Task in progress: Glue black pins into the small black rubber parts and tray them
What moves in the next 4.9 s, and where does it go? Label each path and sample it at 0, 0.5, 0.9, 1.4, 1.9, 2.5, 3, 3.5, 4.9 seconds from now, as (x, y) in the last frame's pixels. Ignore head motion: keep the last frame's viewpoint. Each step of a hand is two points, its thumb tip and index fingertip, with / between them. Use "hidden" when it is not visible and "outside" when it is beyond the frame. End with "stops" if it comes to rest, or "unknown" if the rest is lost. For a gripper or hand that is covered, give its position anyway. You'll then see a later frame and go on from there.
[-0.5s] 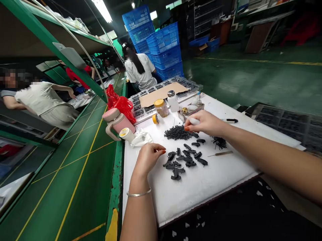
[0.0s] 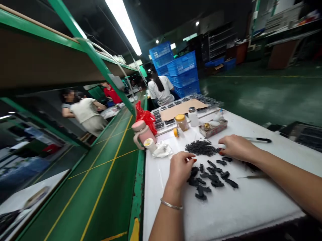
small white glue bottle: (222, 146) (211, 149) (200, 152) (206, 149) (211, 137) (216, 137) (214, 139) (214, 139) (217, 130)
small black rubber part: hidden (196, 151) (190, 155) (192, 151) (186, 149) stops
left hand: (194, 159)/(196, 156) (199, 158)/(195, 146) (194, 155)/(195, 152) (192, 152)/(190, 150) (190, 150)/(187, 147) stops

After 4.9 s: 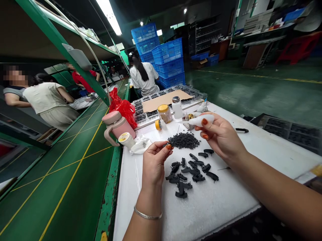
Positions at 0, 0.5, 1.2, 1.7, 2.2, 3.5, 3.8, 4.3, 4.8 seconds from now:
small white glue bottle: (201, 120) (191, 148) (192, 138) (192, 138) (191, 138) (199, 128) (199, 128) (197, 130) (197, 131)
small black rubber part: (169, 144) (177, 147) (177, 145) (177, 146) (178, 145) (187, 139) (186, 140) (186, 139) (184, 142)
left hand: (171, 145)/(167, 143) (177, 149)/(173, 145) (176, 148)/(173, 141) (177, 147)/(174, 145) (176, 146)/(175, 141) (180, 151)/(182, 146) (178, 151)/(181, 150) (175, 145)/(175, 148) (175, 147)/(173, 145)
right hand: (199, 123)/(200, 120) (180, 140)/(180, 147) (181, 147)/(182, 143) (180, 146)/(183, 145) (179, 147)/(181, 146) (186, 132)/(188, 135) (187, 132)/(188, 134) (184, 133)/(186, 137) (182, 135)/(185, 138)

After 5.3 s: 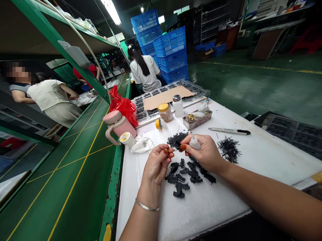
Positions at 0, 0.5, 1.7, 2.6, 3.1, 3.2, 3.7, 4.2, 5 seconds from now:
small white glue bottle: (195, 143) (195, 148) (196, 149) (195, 152) (194, 152) (194, 152) (195, 153) (194, 152) (195, 139)
tiny black pin: (169, 151) (173, 150) (175, 151) (174, 151) (174, 151) (174, 152) (175, 154) (175, 156) hidden
left hand: (170, 150)/(167, 147) (173, 152)/(171, 150) (177, 153)/(171, 152) (177, 153)/(172, 153) (177, 153)/(172, 153) (177, 153)/(172, 154) (177, 154)/(171, 155) (178, 158)/(172, 156) (180, 153)/(174, 145)
right hand: (180, 146)/(182, 148) (182, 148)/(182, 150) (184, 148)/(181, 150) (186, 150)/(181, 152) (186, 150)/(181, 152) (186, 150)/(181, 152) (186, 152)/(180, 153) (183, 152)/(182, 156) (180, 144)/(182, 146)

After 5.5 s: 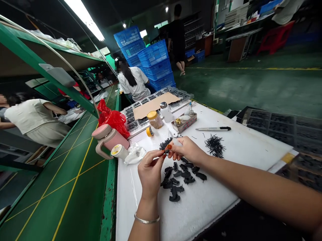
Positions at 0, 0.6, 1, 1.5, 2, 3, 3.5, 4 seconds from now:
right hand: (166, 147)/(168, 151) (166, 154)/(166, 147) (166, 152)/(167, 147) (165, 156)/(167, 151) stops

